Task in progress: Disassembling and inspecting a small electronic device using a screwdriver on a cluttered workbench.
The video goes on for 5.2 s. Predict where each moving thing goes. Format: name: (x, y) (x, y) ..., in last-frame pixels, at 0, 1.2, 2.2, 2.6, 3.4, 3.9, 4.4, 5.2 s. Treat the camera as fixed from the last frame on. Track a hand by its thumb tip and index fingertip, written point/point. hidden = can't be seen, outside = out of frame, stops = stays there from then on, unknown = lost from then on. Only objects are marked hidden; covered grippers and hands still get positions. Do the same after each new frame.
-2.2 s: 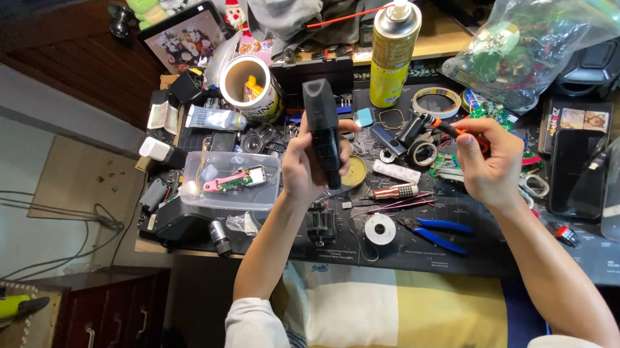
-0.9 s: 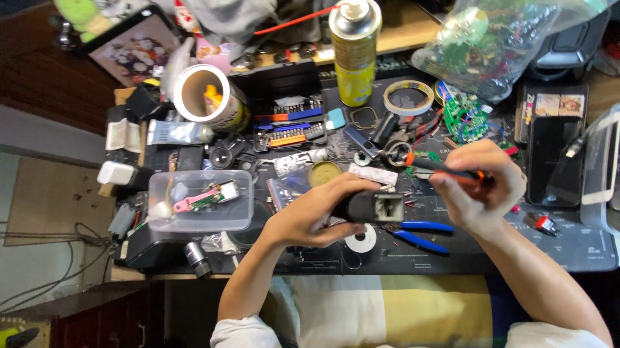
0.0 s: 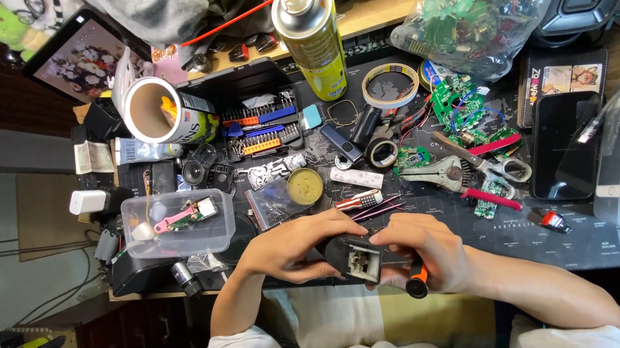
black hair trimmer body: (349, 257) (345, 236) (270, 124) (272, 114) (259, 112) (220, 154) (213, 169) (244, 176)
orange and black screwdriver: (418, 276) (415, 246) (177, 232) (168, 217) (142, 222) (352, 196) (378, 215) hidden
left hand: (337, 270)/(361, 231) (340, 256)/(356, 211) (283, 161)/(264, 106) (281, 144)/(275, 102) (256, 136)/(270, 110) (205, 152)/(224, 123) (202, 173)/(198, 130) (206, 171)/(234, 145)
right hand: (378, 280)/(376, 240) (374, 249)/(373, 212) (179, 229)/(187, 224) (170, 221)/(181, 219) (148, 217)/(154, 211) (338, 205)/(334, 183) (362, 221)/(360, 198) (297, 222)/(297, 194)

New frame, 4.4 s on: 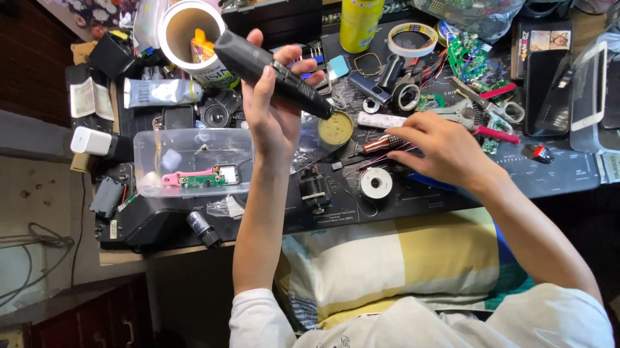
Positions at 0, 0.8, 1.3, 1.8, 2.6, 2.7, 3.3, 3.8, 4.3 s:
black hair trimmer body: (274, 75) (304, 86) (332, 87) (333, 89) (371, 97) (372, 100) (372, 111) (376, 127) (376, 139)
left hand: (269, 72)/(260, 36) (270, 75)/(298, 52) (332, 98)/(324, 57) (352, 100)/(315, 62) (377, 123)/(373, 62) (376, 124)/(374, 63) (360, 128)/(375, 74) (371, 149)/(394, 86) (395, 167)/(406, 127)
right hand: (391, 155)/(391, 132) (347, 138)/(351, 109) (378, 117)/(387, 78) (376, 116)/(380, 96) (386, 117)/(389, 76) (388, 117)/(387, 71) (384, 118)/(382, 82) (376, 154)/(392, 102) (388, 172)/(385, 124)

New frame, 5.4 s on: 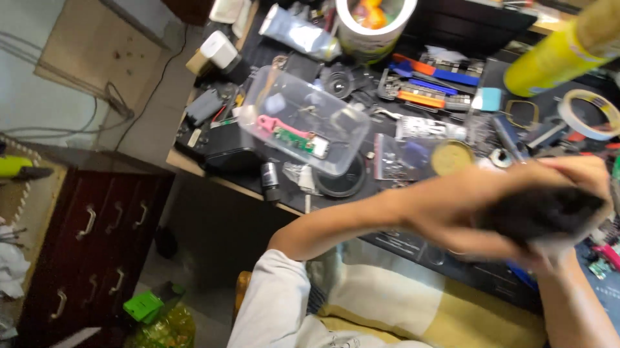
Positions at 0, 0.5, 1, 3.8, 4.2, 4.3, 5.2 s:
black hair trimmer body: (541, 213) hidden hidden hidden hidden hidden (501, 317)
narrow green circuit board: (294, 139) (294, 139) (291, 125) hidden (280, 130) stops
smartwatch with pink strap: (293, 132) (293, 132) (300, 107) (287, 123) stops
right hand: (537, 177)/(538, 167) (321, 141)/(332, 129) (325, 104)/(342, 105) (316, 89)/(304, 91) (318, 93)/(320, 91) (327, 109)/(323, 101) (332, 121)/(339, 125)

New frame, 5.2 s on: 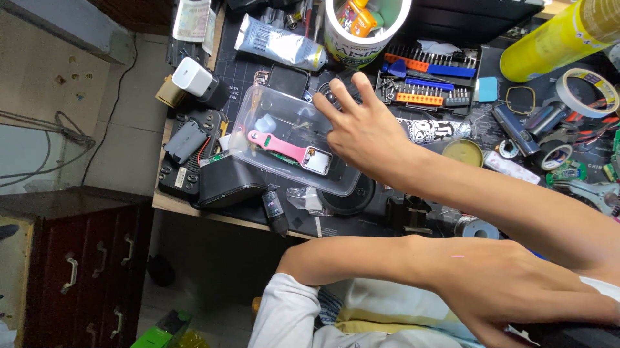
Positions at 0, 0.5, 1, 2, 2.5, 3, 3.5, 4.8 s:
black hair trimmer body: (572, 334) outside (524, 234) (526, 169) (522, 171) (524, 168) (534, 165) (541, 159)
orange and black screwdriver: hidden hidden (538, 224) (538, 224) (530, 224) outside outside outside
left hand: outside/(614, 312) outside (524, 292)/(554, 197) (549, 180)/(531, 139) (537, 172)/(525, 146) (540, 169)/(526, 143) (538, 167)/(544, 91) (565, 201)/(549, 194)
right hand: (341, 140)/(349, 142) (342, 151)/(344, 140) (546, 175)/(557, 174) outside (536, 225)/(529, 210) outside outside outside

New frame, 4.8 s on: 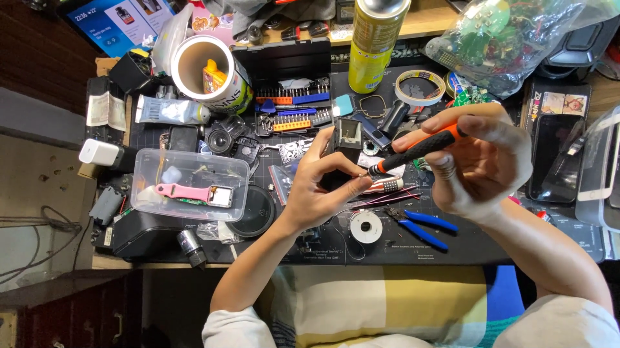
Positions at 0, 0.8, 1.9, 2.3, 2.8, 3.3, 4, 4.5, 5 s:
black hair trimmer body: (343, 153) (345, 156) (324, 156) (316, 148) (317, 154) (320, 174) (328, 157) stops
orange and black screwdriver: (417, 150) (387, 155) (305, 87) (291, 90) (292, 90) (316, 102) (413, 150) (397, 187) (396, 185)
left hand: (369, 182)/(362, 179) (366, 179)/(364, 178) (320, 146)/(314, 146) (304, 145)/(302, 136) (310, 148)/(309, 147) (321, 155)/(316, 156) (340, 164)/(345, 164) (331, 156)/(347, 160) (334, 157)/(350, 158)
right hand: (438, 151)/(464, 127) (415, 158)/(418, 127) (570, 110)/(575, 97) (569, 117)/(563, 115) (578, 104)/(579, 95) (519, 91)/(535, 53) (425, 162)/(453, 143) (403, 203)/(437, 201) (405, 198)/(437, 199)

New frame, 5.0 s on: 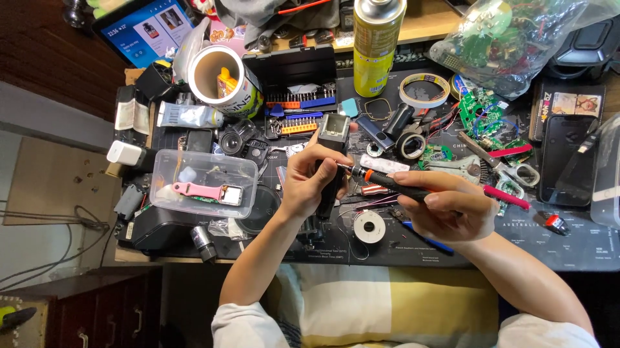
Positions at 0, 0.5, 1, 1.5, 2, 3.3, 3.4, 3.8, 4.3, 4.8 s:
black hair trimmer body: (330, 159) (328, 159) (332, 165) (328, 173) (329, 173) (322, 167) (322, 167) (323, 166) (316, 170) (315, 176)
orange and black screwdriver: (395, 185) (397, 181) (431, 161) (421, 162) (415, 167) (401, 166) (404, 167) (406, 165) (396, 168) (390, 170)
left hand: (333, 156)/(350, 157) (338, 163)/(352, 161) (338, 166)/(313, 101) (331, 163)/(355, 131) (336, 171)/(348, 130) (345, 179)/(340, 137) (344, 178)/(337, 137) (347, 174)/(334, 143) (340, 176)/(327, 150) (336, 181)/(325, 159)
right hand: (402, 196)/(432, 197) (401, 192)/(437, 190) (443, 171)/(478, 163) (430, 171)/(461, 163) (420, 177)/(451, 173) (401, 168)/(402, 161) (400, 168)/(401, 163) (407, 166)/(406, 161) (394, 170)/(393, 158) (387, 177)/(389, 167)

